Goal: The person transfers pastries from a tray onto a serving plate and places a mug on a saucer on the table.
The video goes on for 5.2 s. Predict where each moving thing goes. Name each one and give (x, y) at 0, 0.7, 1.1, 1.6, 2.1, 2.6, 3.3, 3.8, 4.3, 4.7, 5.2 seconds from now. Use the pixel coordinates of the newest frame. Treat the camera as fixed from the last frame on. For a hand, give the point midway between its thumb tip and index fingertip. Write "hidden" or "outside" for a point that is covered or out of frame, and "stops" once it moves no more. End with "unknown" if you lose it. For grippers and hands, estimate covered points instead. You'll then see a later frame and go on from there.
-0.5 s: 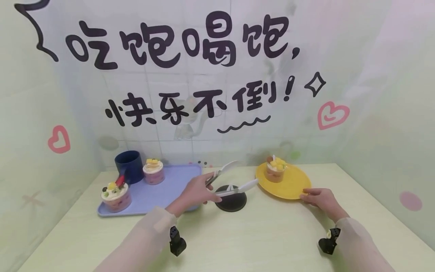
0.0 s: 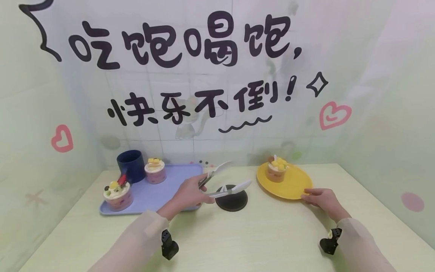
metal tongs with white tips: (218, 184) (209, 185) (205, 185) (199, 185) (192, 185) (181, 187) (165, 190) (149, 193) (138, 196) (128, 196) (122, 196)
left hand: (206, 186) (195, 187) (192, 188) (186, 187) (178, 189) (166, 190) (151, 194) (137, 199) (124, 203) (113, 203) (108, 202)

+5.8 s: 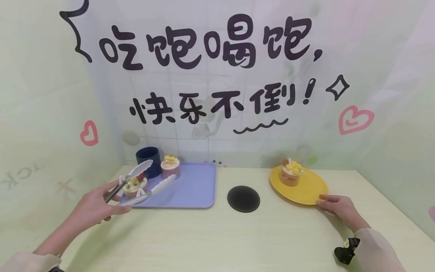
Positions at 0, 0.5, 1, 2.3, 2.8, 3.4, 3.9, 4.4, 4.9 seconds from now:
metal tongs with white tips: (134, 190) (127, 189) (121, 190) (113, 199) (114, 203) (114, 206) stops
left hand: (120, 194) (113, 193) (107, 193) (98, 203) (97, 209) (99, 212) stops

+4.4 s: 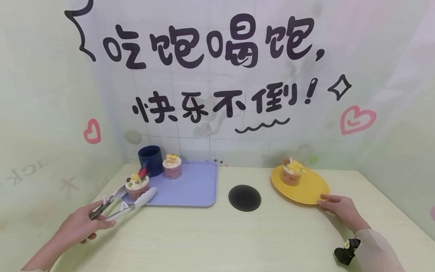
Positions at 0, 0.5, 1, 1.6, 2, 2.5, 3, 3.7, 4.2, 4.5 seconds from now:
metal tongs with white tips: (117, 204) (118, 205) (118, 205) (122, 205) (123, 205) (127, 204) (135, 204) (147, 201) (158, 200) (164, 199)
pink cupcake with strawberry topping: (138, 187) (140, 187) (140, 186) (144, 185) (146, 185) (150, 184) (159, 183) (169, 182) (180, 180) (186, 181)
left hand: (103, 210) (104, 211) (105, 211) (108, 210) (109, 210) (113, 209) (121, 207) (133, 204) (144, 202) (151, 201)

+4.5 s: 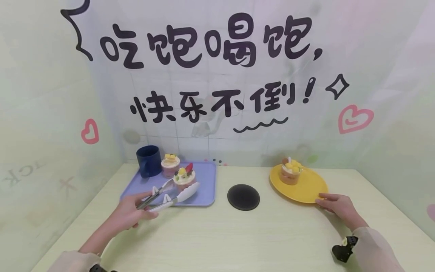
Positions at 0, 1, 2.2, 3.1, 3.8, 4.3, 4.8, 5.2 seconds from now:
metal tongs with white tips: (163, 199) (179, 198) (194, 193) (211, 193) (221, 193) (229, 193) (235, 194) (242, 195)
pink cupcake with strawberry topping: (185, 181) (201, 180) (215, 177) (232, 178) (243, 179) (249, 180) (256, 182) (262, 182)
left hand: (150, 201) (167, 200) (182, 194) (198, 194) (209, 193) (215, 194) (223, 195) (229, 195)

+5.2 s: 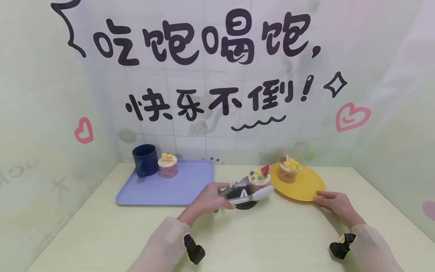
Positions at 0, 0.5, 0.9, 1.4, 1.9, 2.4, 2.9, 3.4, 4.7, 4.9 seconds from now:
metal tongs with white tips: (240, 194) (249, 193) (256, 191) (265, 189) (272, 189) (276, 189) (284, 190) (290, 188) (296, 182) (296, 182)
pink cupcake with strawberry topping: (260, 181) (269, 181) (276, 180) (284, 178) (290, 180) (294, 181) (301, 184) (306, 184) (308, 180) (308, 180)
left hand: (227, 194) (238, 195) (246, 196) (253, 192) (259, 190) (264, 190) (272, 191) (279, 192) (287, 189) (287, 189)

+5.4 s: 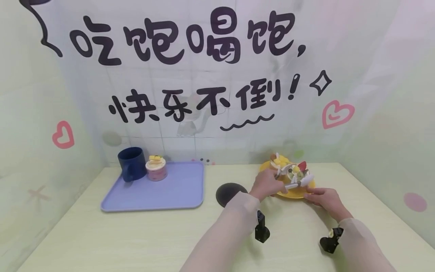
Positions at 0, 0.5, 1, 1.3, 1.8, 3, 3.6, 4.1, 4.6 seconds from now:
metal tongs with white tips: (287, 179) (288, 179) (288, 180) (287, 180) (287, 183) (283, 186) (280, 187) (278, 188) (275, 189)
left hand: (278, 188) (279, 188) (279, 188) (278, 189) (278, 189) (273, 193) (269, 195) (266, 195) (263, 198)

